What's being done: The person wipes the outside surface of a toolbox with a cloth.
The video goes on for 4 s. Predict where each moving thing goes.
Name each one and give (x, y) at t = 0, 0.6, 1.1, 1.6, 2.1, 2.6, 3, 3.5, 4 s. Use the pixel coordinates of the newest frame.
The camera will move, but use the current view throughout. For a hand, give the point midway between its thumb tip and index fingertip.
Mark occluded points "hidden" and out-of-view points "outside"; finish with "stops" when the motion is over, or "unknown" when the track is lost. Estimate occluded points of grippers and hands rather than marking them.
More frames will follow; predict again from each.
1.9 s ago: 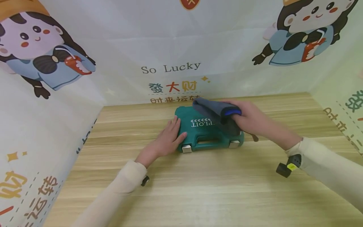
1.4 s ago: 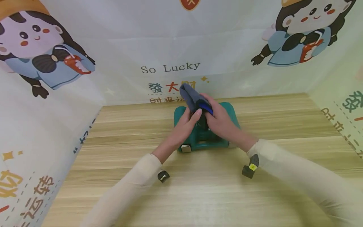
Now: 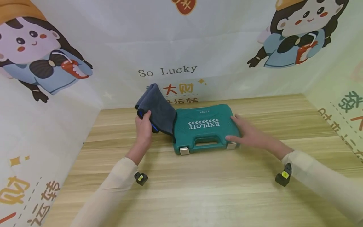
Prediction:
gray-blue cloth: (157, 110) (155, 111) (171, 115) (170, 116) (169, 123) (168, 131) (166, 130) (181, 114) (205, 119)
left hand: (146, 109) (149, 109) (167, 117) (166, 120) (164, 126) (164, 135) (161, 128) (179, 112) (200, 116)

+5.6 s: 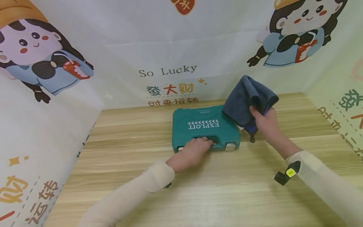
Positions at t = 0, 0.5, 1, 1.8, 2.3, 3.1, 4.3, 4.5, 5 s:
teal plastic toolbox: (205, 128) (202, 129) (200, 128) (199, 123) (201, 133) (200, 139) stops
gray-blue cloth: (249, 103) (253, 102) (254, 102) (255, 103) (256, 104) (252, 108) (240, 101) (230, 97) (181, 106)
left hand: (204, 145) (200, 142) (197, 128) (196, 103) (196, 110) (194, 119) (175, 141) stops
right hand: (242, 105) (246, 103) (247, 102) (246, 105) (247, 106) (245, 109) (233, 107) (224, 103) (184, 108)

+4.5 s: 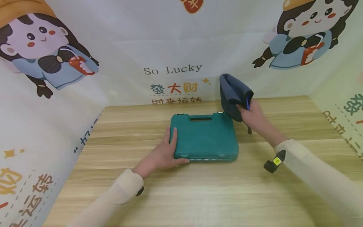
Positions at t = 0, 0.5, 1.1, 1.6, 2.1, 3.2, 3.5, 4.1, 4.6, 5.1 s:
gray-blue cloth: (235, 98) (185, 105) (190, 119) (201, 117) (211, 116) (226, 115) (227, 117) (224, 119) (210, 121) (192, 123)
right hand: (229, 104) (188, 107) (185, 119) (196, 118) (206, 115) (220, 117) (220, 118) (214, 122) (195, 123) (180, 127)

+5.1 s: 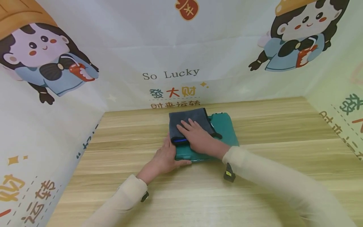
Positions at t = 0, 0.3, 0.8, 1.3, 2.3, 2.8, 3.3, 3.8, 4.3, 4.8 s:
gray-blue cloth: (191, 126) (189, 130) (189, 137) (196, 143) (216, 127) (223, 128) (224, 133) (223, 137) (224, 140) (238, 141)
right hand: (179, 130) (178, 137) (180, 143) (196, 147) (217, 131) (220, 133) (220, 139) (223, 144) (227, 146) (242, 144)

